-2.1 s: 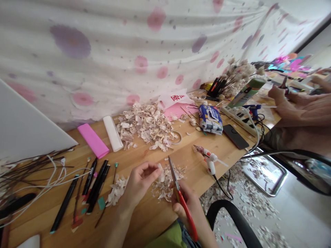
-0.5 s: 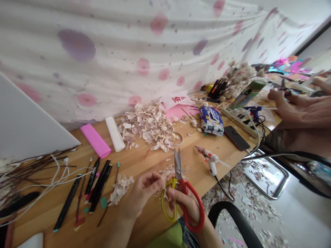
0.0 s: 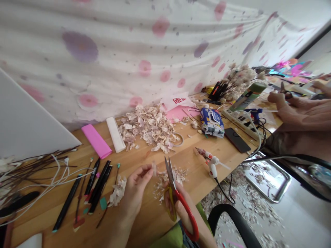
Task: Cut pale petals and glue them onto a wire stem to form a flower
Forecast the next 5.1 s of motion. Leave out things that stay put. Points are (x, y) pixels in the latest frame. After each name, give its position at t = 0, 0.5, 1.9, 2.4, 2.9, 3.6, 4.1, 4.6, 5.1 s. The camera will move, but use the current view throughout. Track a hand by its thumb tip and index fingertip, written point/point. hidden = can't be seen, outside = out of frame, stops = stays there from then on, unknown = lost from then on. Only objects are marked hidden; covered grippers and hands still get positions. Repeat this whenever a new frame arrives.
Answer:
red and yellow scissors: (174, 190) (163, 187) hidden (161, 185) (163, 197) (168, 221) (173, 231) (176, 238) (176, 238)
pale petal: (154, 169) (158, 166) (147, 154) (155, 165) (158, 175) (160, 196) (164, 204) (167, 211) (164, 213)
left hand: (154, 169)/(153, 167) (153, 166)/(148, 165) (146, 159)/(141, 155) (156, 168)/(145, 171) (159, 179)/(149, 183) (162, 200)/(151, 202) (166, 207)/(155, 210) (169, 215)/(158, 213) (165, 217)/(156, 211)
right hand: (180, 203)/(162, 188) (162, 215)/(155, 185) unknown

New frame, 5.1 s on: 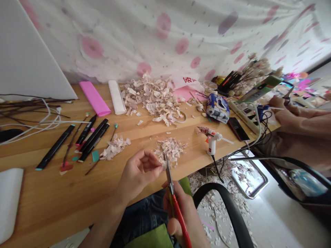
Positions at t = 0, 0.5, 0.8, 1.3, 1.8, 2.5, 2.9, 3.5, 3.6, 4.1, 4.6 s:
red and yellow scissors: (172, 189) (171, 186) (185, 177) (193, 175) (188, 171) (188, 173) (171, 184) (168, 187) (169, 188) (170, 186) (170, 184)
pale petal: (164, 165) (163, 162) (162, 161) (170, 172) (169, 176) (173, 184) (160, 162) (162, 168) stops
left hand: (164, 169)/(155, 162) (163, 165)/(156, 161) (164, 162)/(155, 160) (167, 168)/(168, 166) (170, 176)/(175, 175) (173, 181)/(174, 187) (160, 162)/(159, 165) (161, 166)/(161, 170) (161, 166)/(162, 170) (164, 165)/(164, 170) (164, 167)/(161, 172)
right hand: (175, 235)/(160, 196) (172, 228)/(160, 195) (166, 179)/(171, 173) (171, 175)/(177, 167) (171, 178)/(170, 169) (178, 183)/(171, 173) (193, 224)/(158, 179) (179, 234)/(154, 182) (179, 233)/(154, 182) (179, 236)/(157, 188) (177, 239)/(159, 191)

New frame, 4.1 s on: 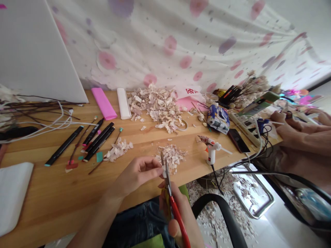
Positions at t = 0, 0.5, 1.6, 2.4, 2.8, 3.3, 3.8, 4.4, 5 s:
red and yellow scissors: (169, 189) (168, 188) (169, 186) (170, 185) (168, 184) (168, 185) (183, 173) (184, 167) (202, 153)
pale petal: (164, 173) (163, 173) (164, 160) (165, 161) (162, 162) (162, 162) (163, 163) (163, 166) hidden
left hand: (164, 168)/(164, 174) (164, 171)/(161, 175) (163, 157)/(161, 162) (163, 159)/(163, 164) (161, 157)/(161, 163) (160, 158)/(161, 163) (162, 158)/(163, 165) (162, 163)/(161, 168) (133, 133)/(134, 134)
right hand: (175, 236)/(156, 191) (173, 239)/(157, 195) (191, 226)/(155, 183) (176, 230)/(156, 184) (169, 227)/(157, 189) (167, 213)/(156, 187) (163, 175)/(169, 169) (165, 164)/(171, 159) (198, 150)/(190, 151)

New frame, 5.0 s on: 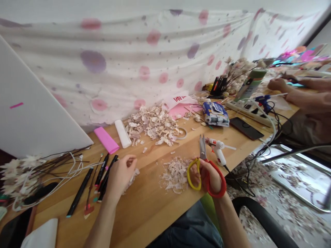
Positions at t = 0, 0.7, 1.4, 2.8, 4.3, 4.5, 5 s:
red and yellow scissors: (203, 160) (202, 161) (196, 169) (176, 194) stops
pale petal: (145, 149) (148, 150) (171, 175) (162, 171) (164, 174) stops
left hand: (135, 160)/(136, 160) (150, 150)/(147, 153) (169, 179)/(168, 173) (163, 172)/(163, 175) stops
right hand: (198, 158)/(192, 161) (199, 162)/(190, 162) (180, 171)/(183, 165) (167, 242)/(164, 180) outside/(164, 191) (177, 244)/(166, 195) (180, 243)/(166, 194)

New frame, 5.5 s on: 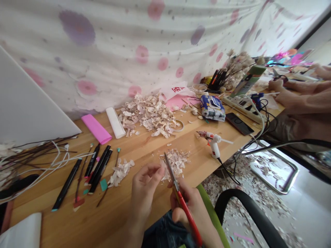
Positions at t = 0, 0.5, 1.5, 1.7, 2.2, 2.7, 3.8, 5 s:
red and yellow scissors: (176, 187) (192, 170) (173, 188) (170, 189) (171, 187) (171, 186) hidden (185, 171)
pale petal: (163, 166) (169, 173) (158, 168) (160, 174) (161, 173) (160, 165) (159, 165) (164, 177)
left hand: (163, 166)/(163, 170) (166, 172)/(170, 175) (158, 168)/(158, 172) (159, 171)/(159, 176) (158, 170)/(160, 172) (157, 161)/(157, 165) (157, 163)/(158, 166) (161, 173)/(162, 179)
right hand: (173, 219)/(167, 189) (172, 174)/(176, 164) (175, 237)/(160, 181) (168, 240)/(158, 177) (171, 232)/(161, 185) (186, 234)/(159, 187) unknown

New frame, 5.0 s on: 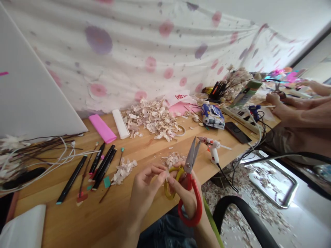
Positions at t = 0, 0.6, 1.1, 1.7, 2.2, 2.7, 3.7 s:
red and yellow scissors: (187, 170) (184, 176) (181, 181) (171, 190) (170, 187) (170, 187) (185, 178)
pale petal: (167, 175) (171, 189) (159, 173) (162, 171) (161, 170) (163, 169) (137, 164)
left hand: (165, 172)/(165, 177) (171, 184)/(175, 185) (159, 172)/(158, 180) (160, 169)/(161, 174) (160, 169)/(161, 174) (161, 168)/(163, 173) (135, 164)/(137, 167)

